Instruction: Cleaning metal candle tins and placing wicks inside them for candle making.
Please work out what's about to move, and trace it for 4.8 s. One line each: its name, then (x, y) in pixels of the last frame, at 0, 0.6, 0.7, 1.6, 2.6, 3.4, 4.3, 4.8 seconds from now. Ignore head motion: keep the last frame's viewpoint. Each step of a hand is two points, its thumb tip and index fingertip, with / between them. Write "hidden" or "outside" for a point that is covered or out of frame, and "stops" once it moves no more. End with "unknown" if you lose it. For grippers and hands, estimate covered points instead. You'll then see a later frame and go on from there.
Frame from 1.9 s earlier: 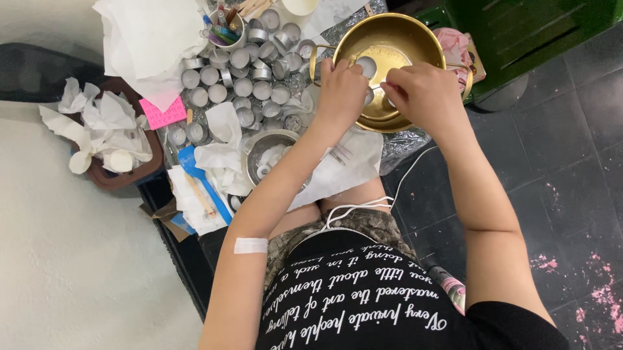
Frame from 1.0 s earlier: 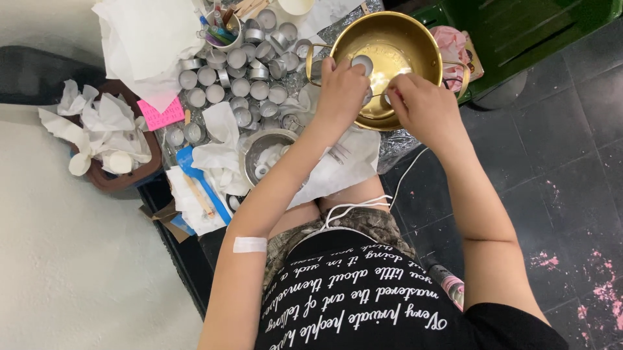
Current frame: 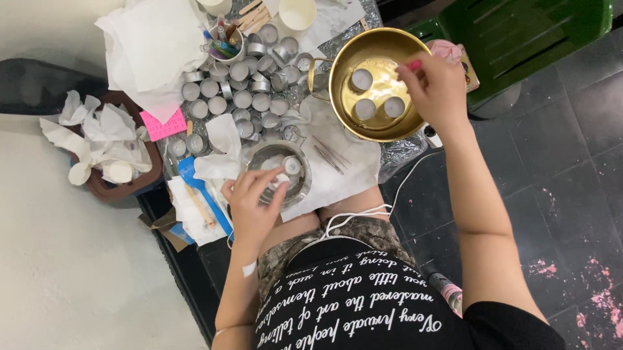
pink-handled needle tool: (414, 66) (387, 59) (386, 58) (384, 63) (391, 55) (410, 52) (397, 56) (439, 75)
small white wick with round base: (281, 179) (263, 183) stops
left hand: (286, 183)/(282, 169) (266, 191)/(260, 182) stops
right hand: (399, 68)/(405, 70) (372, 62)/(387, 65) (372, 61)/(386, 64) (374, 66)/(381, 66) (379, 63)/(390, 61) (394, 56)/(397, 61) (383, 64)/(392, 67) (419, 82)/(427, 75)

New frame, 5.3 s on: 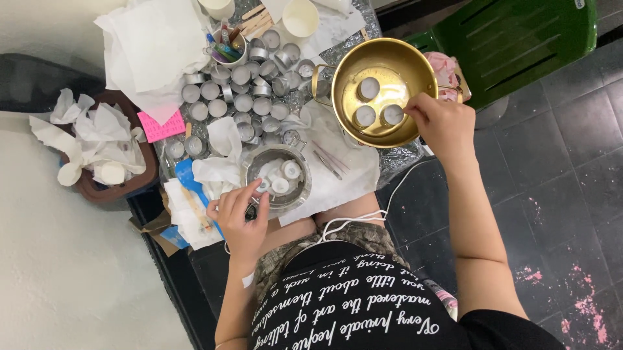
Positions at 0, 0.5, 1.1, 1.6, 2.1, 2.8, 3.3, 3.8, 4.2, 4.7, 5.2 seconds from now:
pink-handled needle tool: (414, 109) (411, 108) (419, 97) (435, 97) (433, 111) (428, 116) (354, 156) (344, 156) (334, 156) (322, 158) (297, 166)
silver tealight tin with wax: hidden hidden (260, 107) (273, 111) (286, 114) (284, 140) (281, 154) (280, 158) (281, 163) (258, 156) (254, 157)
left hand: (268, 194)/(260, 182) (271, 193)/(264, 181) (253, 137)/(254, 131) (268, 103)/(269, 106) (282, 129)/(282, 110) (285, 157)/(276, 153) (283, 163)/(273, 171) (281, 167)/(274, 174) (283, 170)/(279, 174) (262, 167)/(256, 169) (252, 169)/(258, 165)
right hand: (407, 107)/(412, 107) (406, 103)/(416, 104) (409, 98)/(415, 92) (425, 93)/(431, 84) (432, 102)/(426, 95) (406, 116)/(393, 113) (304, 160)/(305, 151) (301, 166)/(300, 160) (299, 173)/(299, 164) (293, 167)/(295, 162) (286, 183)/(288, 177)

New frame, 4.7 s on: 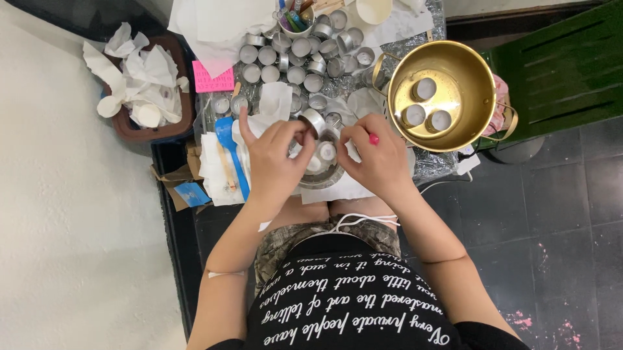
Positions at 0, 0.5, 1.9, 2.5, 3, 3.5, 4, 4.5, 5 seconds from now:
pink-handled needle tool: (374, 139) (339, 145) (370, 136) (383, 134) (380, 145) (385, 145) (379, 146) (379, 150) (373, 148)
silver tealight tin with wax: (311, 122) (304, 124) (318, 142) (320, 152) (320, 149) (320, 152) (319, 149) (310, 140) (314, 144)
left hand: (312, 134)/(306, 134) (299, 134)/(305, 133) (308, 142)/(307, 125) (309, 153)/(313, 140) (306, 154)/(311, 140) (307, 155)/(311, 143) (307, 153)/(310, 141) (295, 145)/(298, 134) (301, 150)/(303, 137)
right hand: (341, 142)/(346, 136) (324, 159)/(328, 153) (326, 157)/(324, 130) (334, 155)/(335, 145) (332, 154)/(337, 147) (333, 154)/(337, 147) (331, 161)/(333, 154) (328, 156)/(335, 147) (327, 153)/(331, 149)

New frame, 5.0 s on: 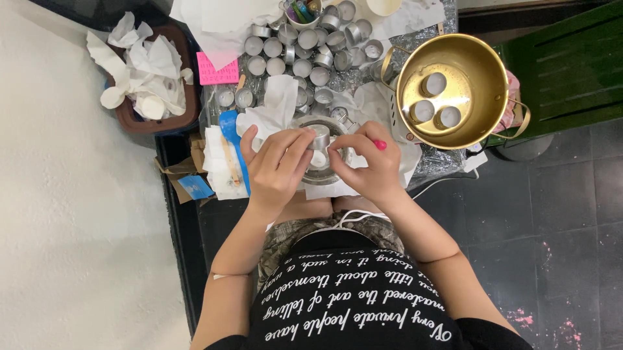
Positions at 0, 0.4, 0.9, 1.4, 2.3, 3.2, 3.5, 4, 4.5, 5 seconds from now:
pink-handled needle tool: (380, 145) (336, 156) (349, 160) (360, 157) (381, 160) (514, 94) (480, 69) (505, 65) (504, 98) (510, 88)
silver tealight tin with wax: (319, 139) (296, 138) (313, 150) (310, 158) (330, 154) (452, 97) (449, 89) (453, 89) stops
left hand: (306, 146)/(309, 132) (290, 135)/(289, 122) (306, 150)/(308, 133) (314, 175)/(310, 142) (336, 182)/(333, 142) (299, 153)/(297, 152) (299, 155)/(295, 155) (299, 155)/(296, 152) (303, 160)/(300, 156) (302, 161)/(300, 158)
right hand: (332, 149)/(336, 145) (330, 169)/(327, 159) (321, 157)/(320, 150) (322, 162)/(327, 155) (341, 160)/(342, 153) (461, 103)/(468, 100) (461, 85)/(466, 86) (472, 80)/(483, 78) (510, 106)/(507, 84) (497, 85)/(509, 70)

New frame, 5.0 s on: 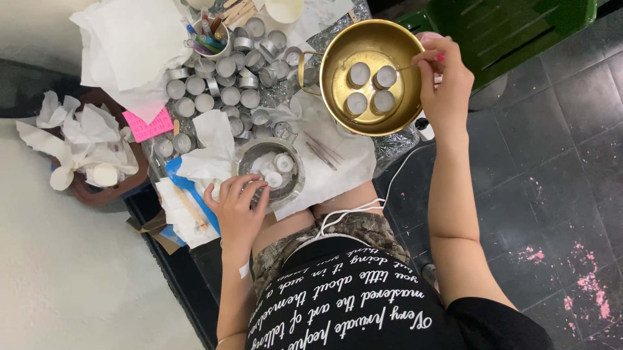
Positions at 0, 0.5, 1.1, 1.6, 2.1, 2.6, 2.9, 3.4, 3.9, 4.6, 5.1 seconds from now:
pink-handled needle tool: (435, 58) (424, 59) (415, 46) (423, 54) (418, 64) (420, 70) (412, 73) (424, 69) (430, 70) (403, 72) (423, 75)
silver tealight tin with wax: (356, 103) (356, 103) (356, 103) (356, 103) (356, 103) (356, 103) (356, 103) (356, 103) (356, 103) (372, 88) (370, 90)
right hand: (423, 58)/(428, 43) (415, 60)/(414, 49) (403, 49)/(406, 40) (409, 58)/(411, 47) (406, 68)/(408, 56) (408, 73)/(412, 65) (398, 76)/(408, 73) (410, 67)/(412, 62) (414, 69)/(418, 65) (391, 76)/(395, 70) (410, 75)/(412, 70)

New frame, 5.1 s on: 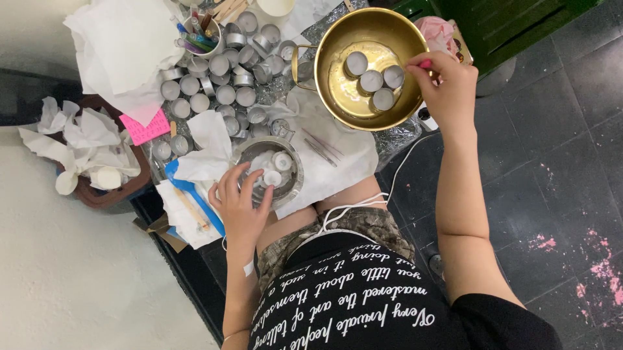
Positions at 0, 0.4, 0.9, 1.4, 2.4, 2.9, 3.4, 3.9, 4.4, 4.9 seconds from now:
pink-handled needle tool: (424, 64) (421, 58) (402, 58) (403, 63) (398, 69) (398, 67) (390, 87) (391, 92) (408, 59) (405, 75)
right hand: (412, 65)/(414, 59) (406, 59)/(407, 52) (389, 63)/(394, 53) (388, 67)/(394, 60) (383, 71)/(386, 62) (384, 70)/(387, 62) (380, 87)/(383, 77) (381, 90)/(384, 80) (391, 63)/(397, 60) (392, 76)/(397, 67)

